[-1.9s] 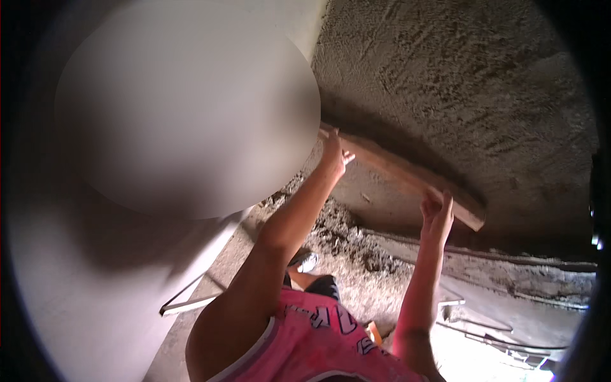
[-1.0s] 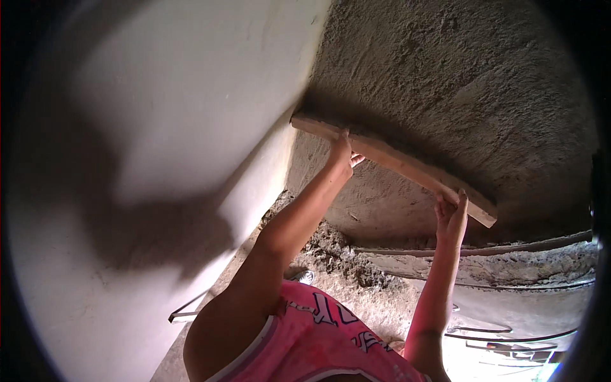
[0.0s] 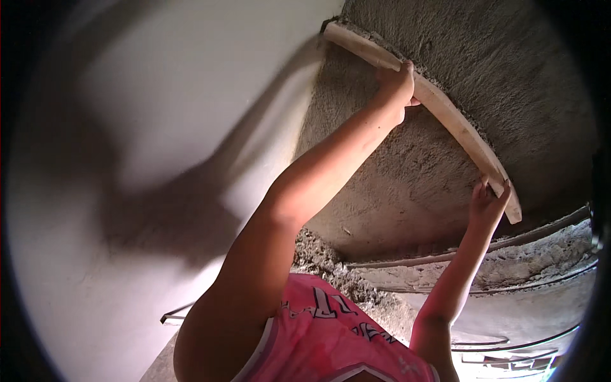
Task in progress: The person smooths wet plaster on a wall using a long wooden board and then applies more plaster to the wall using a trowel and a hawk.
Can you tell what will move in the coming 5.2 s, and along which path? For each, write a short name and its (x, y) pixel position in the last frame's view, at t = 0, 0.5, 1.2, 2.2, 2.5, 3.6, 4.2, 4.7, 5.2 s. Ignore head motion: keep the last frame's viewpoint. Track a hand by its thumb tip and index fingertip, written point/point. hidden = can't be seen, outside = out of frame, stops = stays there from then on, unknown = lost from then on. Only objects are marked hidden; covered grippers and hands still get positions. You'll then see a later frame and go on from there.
long wooden board: (444, 108) (408, 204) (339, 259) (346, 254) (347, 259) (317, 248) (313, 192) (319, 147) (344, 164)
left hand: (410, 60)/(409, 69) (345, 182)/(356, 190) (252, 280)/(255, 285) (307, 274)/(311, 275) (323, 271)/(329, 278) (305, 242)/(307, 244) (306, 178)/(301, 183) (316, 122)/(306, 121) (331, 128)/(317, 124)
right hand: (508, 183)/(496, 174) (483, 236)/(476, 231) (338, 261)/(346, 263) (346, 258)/(352, 258) (355, 266)/(359, 266) (370, 277)/(360, 277) (339, 230)/(332, 229) (337, 189)/(331, 184) (362, 201)/(356, 202)

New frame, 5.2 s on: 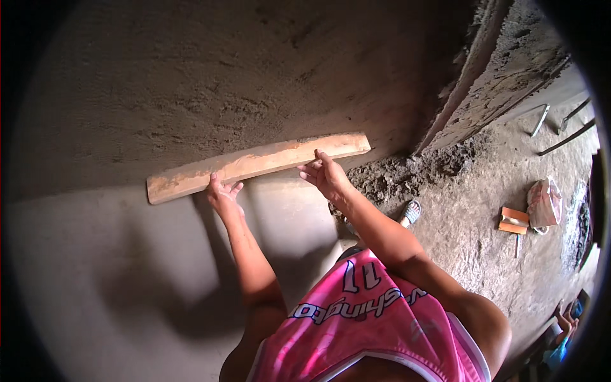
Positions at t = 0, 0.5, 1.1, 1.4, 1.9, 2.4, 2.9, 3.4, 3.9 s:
long wooden board: (261, 161) (272, 144) (292, 129) (294, 157) (297, 155) (302, 157) (311, 169) (333, 152) (324, 153)
left hand: (212, 174)/(213, 174) (231, 147)/(238, 149) (274, 126)/(273, 139) (248, 167)/(247, 169) (244, 172)/(248, 173) (237, 176)/(248, 174) (271, 177)/(276, 177) (288, 162)/(295, 163) (261, 168)/(270, 168)
right hand: (320, 149)/(315, 159) (349, 135)/(338, 140) (366, 133)/(361, 144) (349, 150)/(343, 158) (349, 145)/(344, 153) (350, 151)/(347, 157) (347, 162)/(341, 163) (370, 142)/(367, 149) (382, 142)/(374, 146)

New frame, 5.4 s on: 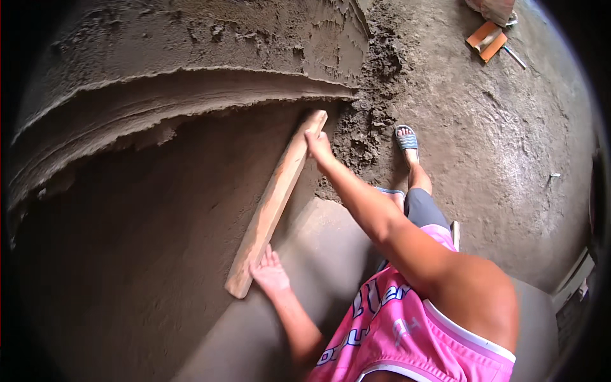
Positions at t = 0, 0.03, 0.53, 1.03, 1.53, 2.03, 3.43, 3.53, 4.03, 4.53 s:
long wooden board: (274, 199) (277, 194) (272, 196) (246, 217) (210, 243) (213, 239) (298, 168) (294, 171) (274, 183) (315, 169)
left hand: (245, 264)/(254, 251) (251, 254)/(260, 242) (246, 259)/(254, 246) (221, 296)/(231, 280) (198, 324)/(206, 307) (200, 329)/(205, 310) (272, 226)/(279, 217) (267, 235)/(273, 225) (240, 271)/(244, 256) (301, 196)/(305, 194)
right hand: (304, 130)/(305, 136) (309, 126)/(309, 132) (303, 123)/(306, 128) (270, 142)/(285, 140) (215, 183)/(238, 162) (221, 200)/(234, 174) (322, 122)/(324, 125) (318, 125)/(321, 127) (298, 137)/(303, 137) (336, 129)/(333, 131)

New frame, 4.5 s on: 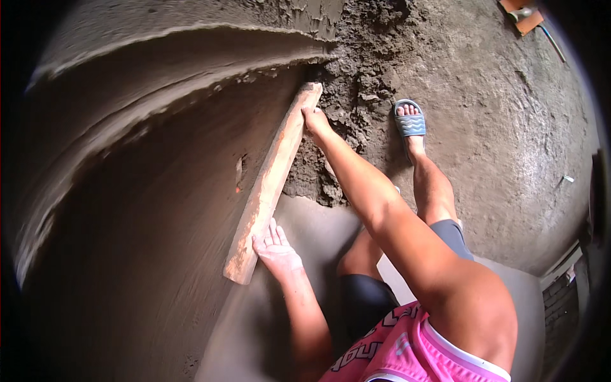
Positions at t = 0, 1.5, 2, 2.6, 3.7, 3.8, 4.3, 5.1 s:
long wooden board: (271, 180) (278, 151) (275, 158) (277, 150) (271, 179) (269, 187) (271, 162) (272, 162)
left hand: (250, 237)/(258, 224) (262, 223)/(261, 211) (256, 215)/(259, 205) (261, 207)/(261, 197) (254, 235)/(253, 228) (251, 243)/(250, 236) (254, 227)/(254, 215) (259, 215)/(258, 208)
right hand: (302, 106)/(298, 110) (301, 91)/(306, 87) (303, 94)/(305, 94) (304, 83)/(308, 81) (292, 121)/(296, 117) (291, 130)/(294, 127) (297, 95)/(298, 95) (301, 91)/(303, 92)

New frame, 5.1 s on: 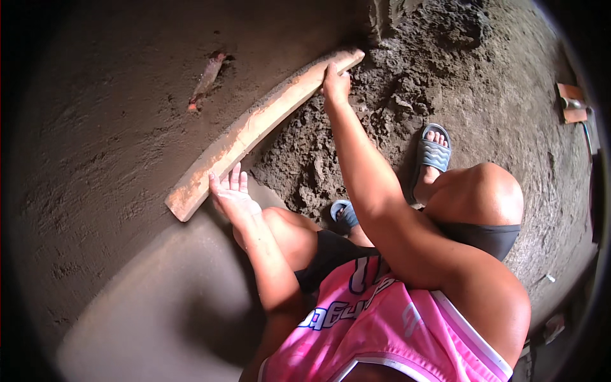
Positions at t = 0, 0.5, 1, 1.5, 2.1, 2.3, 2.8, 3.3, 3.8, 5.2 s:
long wooden board: (258, 122) (221, 181) (201, 209) (196, 210) (201, 219) (198, 220) (191, 223) (183, 224) (186, 216) (285, 343)
left hand: (209, 176)/(213, 170) (175, 234)/(177, 231) (165, 253)/(168, 249) (164, 241)/(168, 241) (166, 252)/(167, 250) (167, 253)/(169, 250) (192, 223)/(185, 224) (187, 225)/(182, 224) (191, 218)/(188, 219) (310, 329)/(306, 326)
right hand: (330, 65)/(331, 70) (275, 130)/(271, 137) (259, 161)/(251, 169) (253, 165)/(246, 171) (258, 179)/(252, 186) (256, 176)/(251, 185) (251, 173)/(244, 178) (255, 167)/(249, 174) (258, 163)/(252, 169) (469, 164)/(469, 154)

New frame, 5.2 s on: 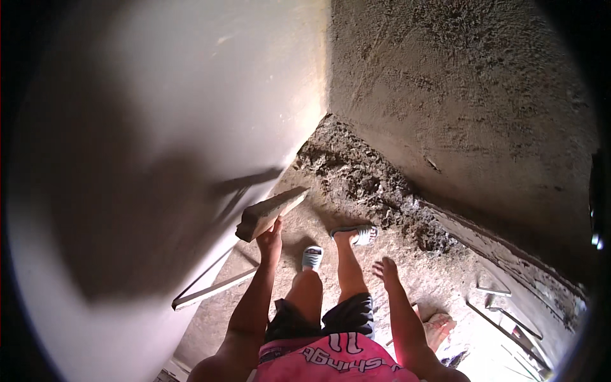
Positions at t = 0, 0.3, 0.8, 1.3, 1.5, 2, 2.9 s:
long wooden board: (270, 210) (255, 238) (243, 240) (250, 241) (250, 241) (250, 241) hidden
left hand: (279, 219)/(274, 213) (262, 242)/(255, 237) (245, 242)/(239, 240) (299, 293)/(295, 276) outside/(408, 373) (457, 380)/(449, 379) (410, 325)/(415, 318)
right hand: (383, 257)/(382, 256) (373, 317)/(377, 314) (366, 329)/(372, 323) (383, 336)/(383, 332) (405, 354)/(397, 342) (441, 381)/(451, 375) (399, 337)/(400, 338)

